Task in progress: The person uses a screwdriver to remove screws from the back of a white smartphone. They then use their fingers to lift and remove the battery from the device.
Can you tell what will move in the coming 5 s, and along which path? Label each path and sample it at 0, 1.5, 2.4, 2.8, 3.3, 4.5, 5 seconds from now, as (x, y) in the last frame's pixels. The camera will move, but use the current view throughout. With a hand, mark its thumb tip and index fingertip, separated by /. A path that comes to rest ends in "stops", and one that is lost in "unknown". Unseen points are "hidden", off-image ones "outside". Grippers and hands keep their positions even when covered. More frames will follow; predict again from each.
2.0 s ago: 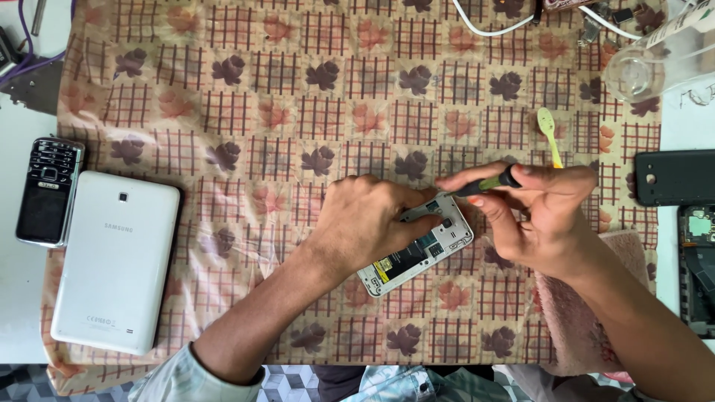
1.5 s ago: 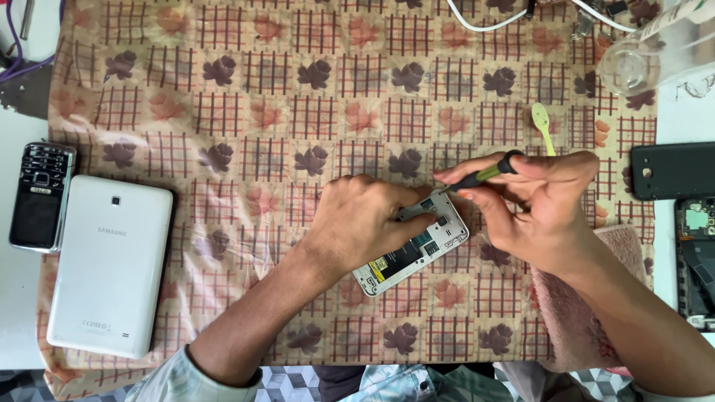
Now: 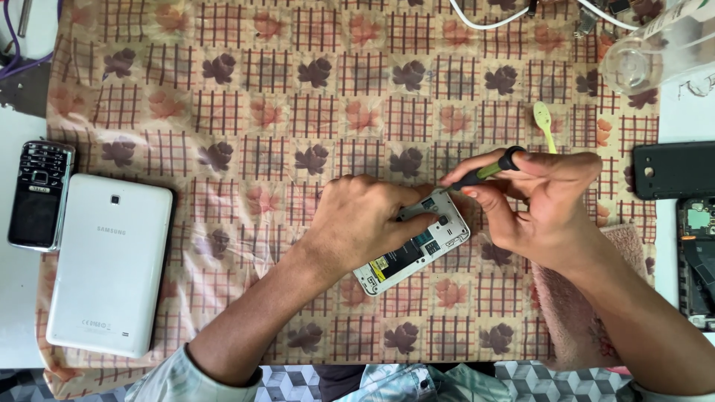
black and green precision screwdriver: (483, 173) (495, 156) (496, 163) (498, 164) (513, 169) (528, 219) (538, 217)
left hand: (423, 220)/(421, 205) (444, 251)/(417, 200) (446, 264)/(423, 194) (448, 259)/(421, 197) (390, 189)/(409, 175) (402, 211)/(403, 189) (401, 215)/(403, 197)
right hand: (471, 183)/(475, 176) (462, 185)/(540, 138) (469, 180)/(534, 140) (470, 183)/(538, 146) (489, 188)/(567, 145) (495, 231)/(576, 205) (501, 227)/(583, 207)

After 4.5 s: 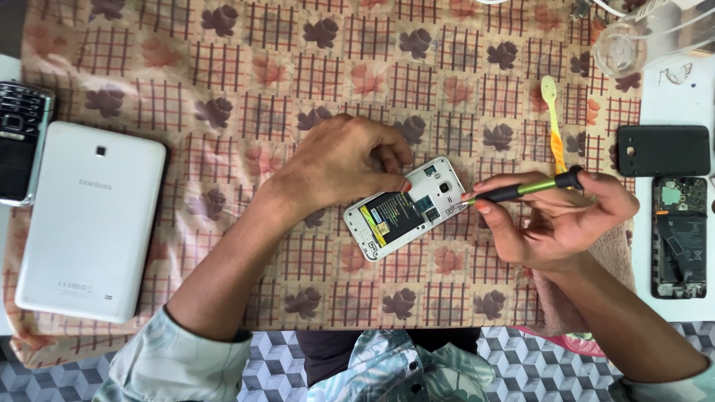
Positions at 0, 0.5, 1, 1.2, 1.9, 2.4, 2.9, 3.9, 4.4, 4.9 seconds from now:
black and green precision screwdriver: (523, 190) (532, 188) (526, 190) (527, 190) (529, 196) (524, 196) (544, 230) (497, 271) (497, 269) (516, 218)
left hand: (397, 186)/(398, 165) (396, 190)/(399, 172) (398, 190)/(399, 173) (396, 190)/(397, 173) (425, 235)/(434, 214) (425, 231)/(429, 223) (437, 201)/(445, 198) (422, 202)/(433, 192) (425, 206)/(437, 198) (424, 180)/(434, 171)
right hand: (489, 203)/(570, 173) (495, 200)/(577, 176) (490, 202)/(560, 175) (489, 203)/(569, 178) (504, 205)/(574, 169) (499, 207)/(567, 176) (514, 217)/(581, 208) (491, 280)/(496, 263) (487, 287)/(493, 267) (516, 220)/(576, 208)

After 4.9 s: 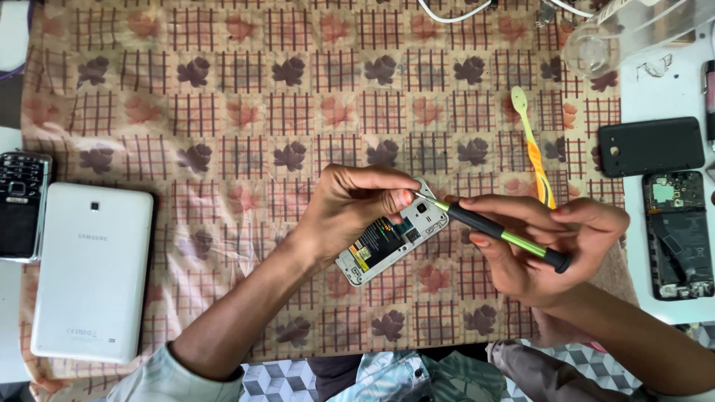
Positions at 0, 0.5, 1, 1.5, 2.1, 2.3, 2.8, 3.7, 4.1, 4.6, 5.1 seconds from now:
black and green precision screwdriver: (496, 231) (497, 167) (517, 155) (493, 175) (484, 182) (482, 185) (466, 190) (460, 190) (475, 191) (484, 165) (381, 199)
left hand: (406, 197)/(414, 188) (406, 179)/(412, 166) (410, 248)/(397, 148) (392, 239)/(392, 178) (396, 243)/(392, 181) (397, 245)/(392, 181) (400, 244)/(392, 181) (399, 242)/(394, 180) (401, 246)/(395, 180) (346, 174)/(354, 163) (360, 163)/(359, 162)
right hand: (496, 233)/(554, 217) (471, 175)/(542, 152) (490, 161)/(567, 123) (463, 190)/(520, 153) (459, 195)/(509, 164) (457, 198)/(507, 165) (456, 209)/(484, 164) (436, 212)/(477, 166) (448, 212)/(501, 178) (461, 186)/(515, 138) (370, 220)/(403, 187)

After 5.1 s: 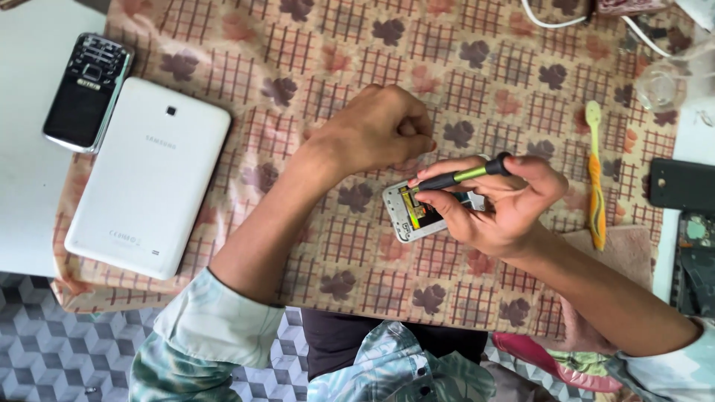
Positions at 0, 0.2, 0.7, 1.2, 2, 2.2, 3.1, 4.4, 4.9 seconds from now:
black and green precision screwdriver: (458, 176) (452, 177) (448, 173) (447, 166) (428, 196) (415, 201) (414, 187) (398, 207) (390, 197)
left hand: (423, 144)/(421, 144) (426, 143)/(425, 142) (425, 147)/(421, 146) (425, 147)/(422, 145) (425, 146)/(421, 144) (427, 145)/(421, 145) (426, 150)/(419, 148) (425, 162)/(417, 154) (423, 162)/(416, 153)
right hand: (432, 197)/(494, 165) (424, 197)/(483, 165) (426, 190)/(485, 151) (428, 183)/(481, 144) (436, 206)/(433, 193) (432, 205)/(419, 208) (403, 216)/(419, 200) (403, 207)/(413, 195) (395, 210)/(424, 182)

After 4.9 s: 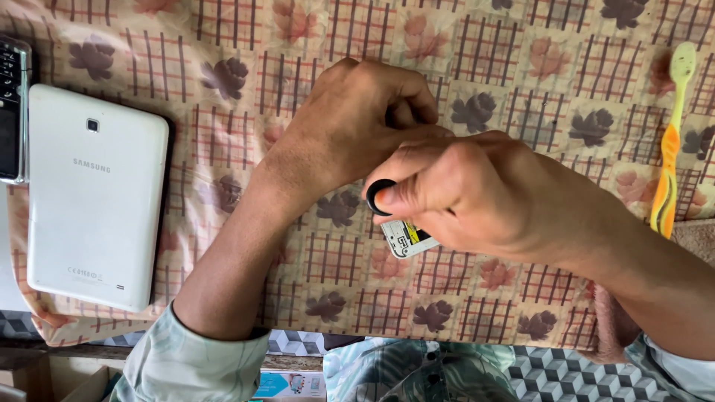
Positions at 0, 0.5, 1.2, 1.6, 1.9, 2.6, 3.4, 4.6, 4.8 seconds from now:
black and green precision screwdriver: (382, 198) (389, 208) (379, 219) (392, 193) (394, 213) (399, 159) outside (568, 21) (570, 21)
left hand: (430, 135)/(422, 123) (422, 154)/(434, 136) (433, 149)/(433, 129) (432, 147)/(433, 128) (431, 144)/(432, 128) (432, 139)/(432, 122) (409, 164)/(401, 148) stops
right hand: (391, 209)/(423, 182) (396, 211)/(415, 197) (396, 229)/(402, 208) (395, 209)/(415, 184) (405, 226)/(404, 221) (402, 181)/(404, 133) outside (564, 47)/outside (564, 48)/outside

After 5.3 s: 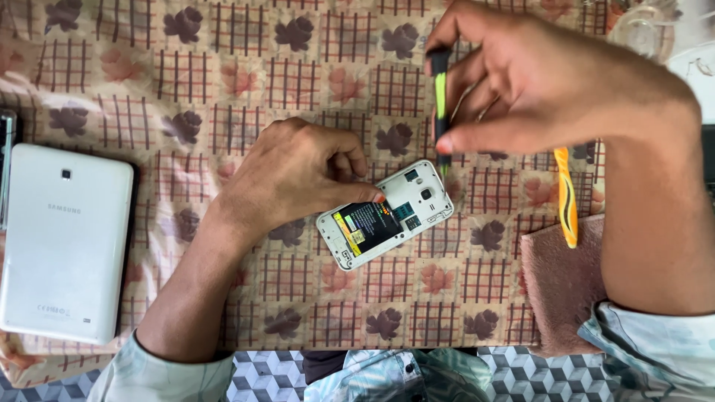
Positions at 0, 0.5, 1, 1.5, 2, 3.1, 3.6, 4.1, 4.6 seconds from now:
black and green precision screwdriver: (441, 114) (395, 171) (401, 116) (402, 108) (399, 110) (394, 110) (384, 156) (370, 152) (404, 167)
left hand: (367, 196)/(352, 179) (362, 224)/(329, 210) (360, 217)/(335, 208) (359, 180)/(361, 181) (359, 181)/(363, 180) (360, 188)/(364, 184) (361, 212)/(349, 189) (368, 207)/(347, 188) (369, 214)/(360, 192)
right hand: (454, 136)/(425, 55) (405, 191)/(384, 110) (401, 131)/(402, 44) (405, 113)/(413, 35) (403, 117)/(409, 41) (397, 122)/(394, 10) (388, 170)/(410, 127) (381, 161)/(376, 120) (403, 188)/(388, 145)

